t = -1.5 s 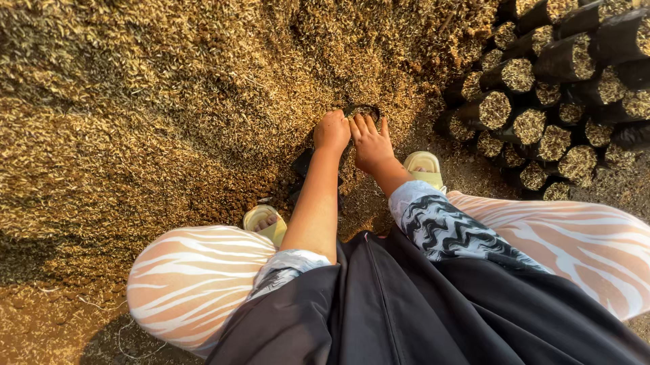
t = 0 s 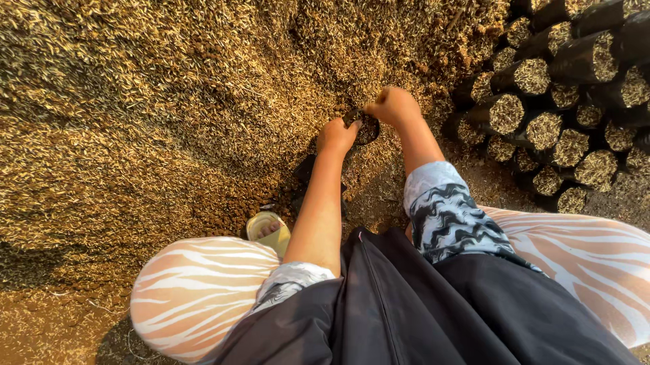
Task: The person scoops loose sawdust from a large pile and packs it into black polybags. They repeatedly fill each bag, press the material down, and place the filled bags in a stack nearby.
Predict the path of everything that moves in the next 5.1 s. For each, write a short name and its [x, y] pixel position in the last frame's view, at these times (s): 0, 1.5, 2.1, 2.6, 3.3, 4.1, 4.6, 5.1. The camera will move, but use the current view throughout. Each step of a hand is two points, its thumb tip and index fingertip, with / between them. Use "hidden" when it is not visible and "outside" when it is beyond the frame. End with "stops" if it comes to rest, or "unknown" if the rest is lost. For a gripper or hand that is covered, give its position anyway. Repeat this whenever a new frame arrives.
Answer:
black polybag packed with sawdust: [362, 128] [368, 121] [366, 125] [360, 125] [345, 114] [361, 123] stops
left hand: [357, 124]/[347, 136] [351, 129]/[348, 134] [360, 117]/[354, 112] [355, 118]/[351, 118] [342, 117]/[340, 122] [352, 137]/[349, 142] [353, 135]/[347, 140] [353, 130]/[343, 135]
right hand: [367, 110]/[381, 104] [371, 155]/[362, 126] [376, 115]/[383, 106] [368, 112]/[368, 104] [352, 93]/[353, 79] [374, 149]/[360, 121] [371, 139]/[362, 122] [368, 128]/[381, 123]

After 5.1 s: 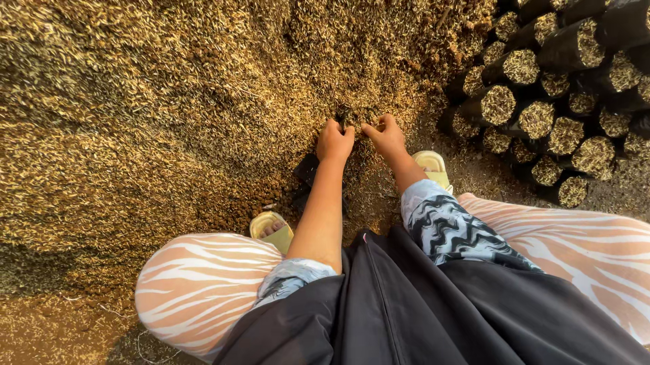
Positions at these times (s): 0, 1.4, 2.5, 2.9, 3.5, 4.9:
black polybag packed with sawdust: [356, 123] [355, 123] [348, 119] [351, 123] [356, 132] outside
left hand: [350, 127]/[340, 132] [346, 124]/[338, 131] [348, 131]/[338, 141] [342, 133]/[339, 140] [343, 135]/[337, 141] [554, 137]/[552, 127]
right hand: [364, 124]/[377, 120] [353, 141]/[354, 119] [363, 117]/[359, 109] [354, 137]/[351, 114] [351, 147]/[356, 120] [633, 191]/outside

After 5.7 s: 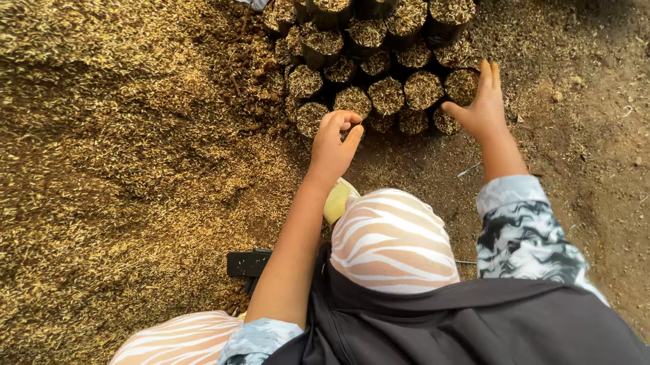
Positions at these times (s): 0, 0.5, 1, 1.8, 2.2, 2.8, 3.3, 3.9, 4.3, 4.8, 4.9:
black polybag packed with sawdust: [461, 85] [472, 109] hidden hidden hidden hidden hidden hidden hidden hidden hidden
black polybag: hidden hidden hidden [201, 247] [190, 241] [170, 239] [195, 219] [180, 237] [163, 236] [166, 248] [159, 248]
flat folded black polybag: hidden hidden hidden [209, 278] [195, 276] [170, 287] [188, 293] stops
left hand: [360, 130]/[358, 121] [316, 140]/[312, 133] [174, 215]/[183, 212] [197, 259]/[198, 255] [193, 248]/[196, 245] [174, 246]/[182, 252] [185, 249]/[169, 250] [163, 238]/[176, 239] [146, 251]/[154, 252] [152, 256]/[148, 259] [159, 255]/[143, 257]
right hand: [447, 106]/[485, 60] [398, 87]/[406, 52] [142, 199]/[132, 181] [204, 246]/[210, 228] [198, 232]/[205, 230] [169, 242]/[178, 238] [189, 220]/[186, 214] [181, 239]/[179, 235] [182, 232]/[183, 226] [165, 243]/[159, 233] [159, 241]/[155, 231]

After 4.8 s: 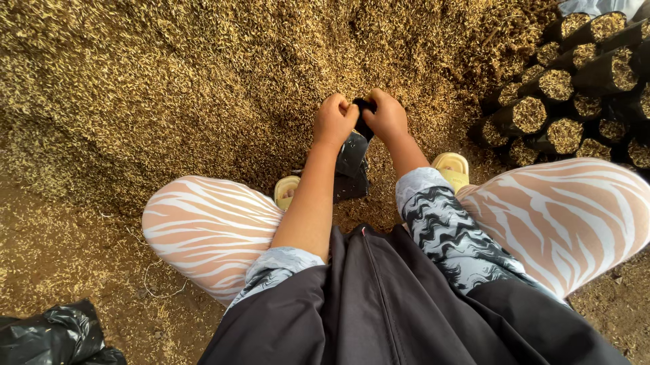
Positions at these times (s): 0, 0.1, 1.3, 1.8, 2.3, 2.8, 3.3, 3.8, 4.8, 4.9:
black polybag: [363, 115] [361, 110] [362, 106] [366, 109] [356, 99] [369, 98] [374, 106] [383, 97] [371, 114] [376, 115]
left hand: [353, 110]/[345, 109] [358, 114]/[344, 105] [337, 112]/[336, 103] [349, 106]/[351, 110] [338, 107]/[340, 109] [352, 106]/[349, 103] [353, 104]/[349, 102] [355, 116]/[357, 105] [352, 105]/[348, 113] [365, 106]/[352, 103]
right hand: [365, 111]/[370, 102] [364, 106]/[372, 98] [386, 108]/[386, 100] [381, 107]/[377, 107] [367, 112]/[370, 102] [372, 86]/[373, 96] [376, 84]/[373, 97] [380, 89]/[379, 98] [388, 95]/[377, 103] [391, 95]/[380, 102]

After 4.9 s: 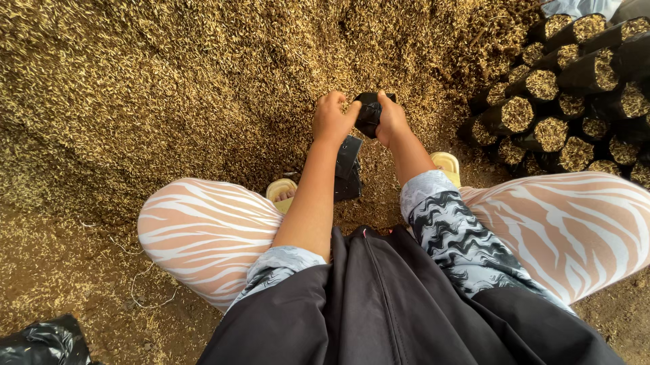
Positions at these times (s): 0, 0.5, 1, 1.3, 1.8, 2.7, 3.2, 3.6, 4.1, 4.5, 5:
black polybag: [370, 113] [370, 104] [380, 97] [379, 109] [388, 108] [391, 111] [393, 112] [391, 114] [393, 112] [392, 112] [389, 115]
left hand: [357, 104]/[344, 101] [371, 116]/[365, 101] [361, 102]/[355, 108] [363, 109]/[358, 115] [379, 108]/[376, 106] [374, 109]/[372, 113] [380, 105]/[371, 114] [385, 114]/[374, 117] [386, 116]/[375, 119] [388, 118]/[376, 119] [377, 125]/[371, 116]
right hand: [383, 92]/[373, 99] [378, 86]/[360, 107] [424, 99]/[426, 100] [396, 69]/[398, 70] [379, 62]/[379, 34] [396, 107]/[387, 93] [394, 91]/[396, 88] [369, 69]/[380, 19] [393, 72]/[392, 59] [398, 106]/[395, 98] [410, 118]/[395, 112]

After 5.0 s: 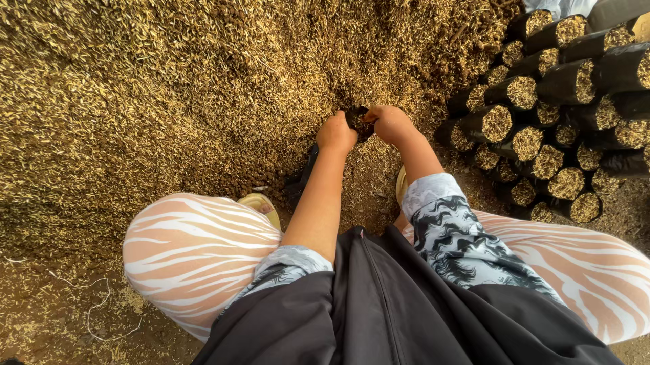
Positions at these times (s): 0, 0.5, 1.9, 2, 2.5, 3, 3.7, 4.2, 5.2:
left hand: [347, 133]/[340, 123] [353, 119]/[351, 124] [356, 133]/[350, 134] [352, 141]/[343, 142] [353, 113]/[352, 115] [352, 121]/[341, 122] [352, 133]/[341, 130] [348, 130]/[340, 133] [351, 118]/[343, 124]
right hand: [381, 126]/[366, 119] [369, 138]/[361, 130] [376, 126]/[376, 119] [379, 123]/[377, 114] [365, 143]/[355, 123] [370, 123]/[363, 119] [386, 42]/[392, 33] [363, 62]/[363, 39] [371, 128]/[359, 125]

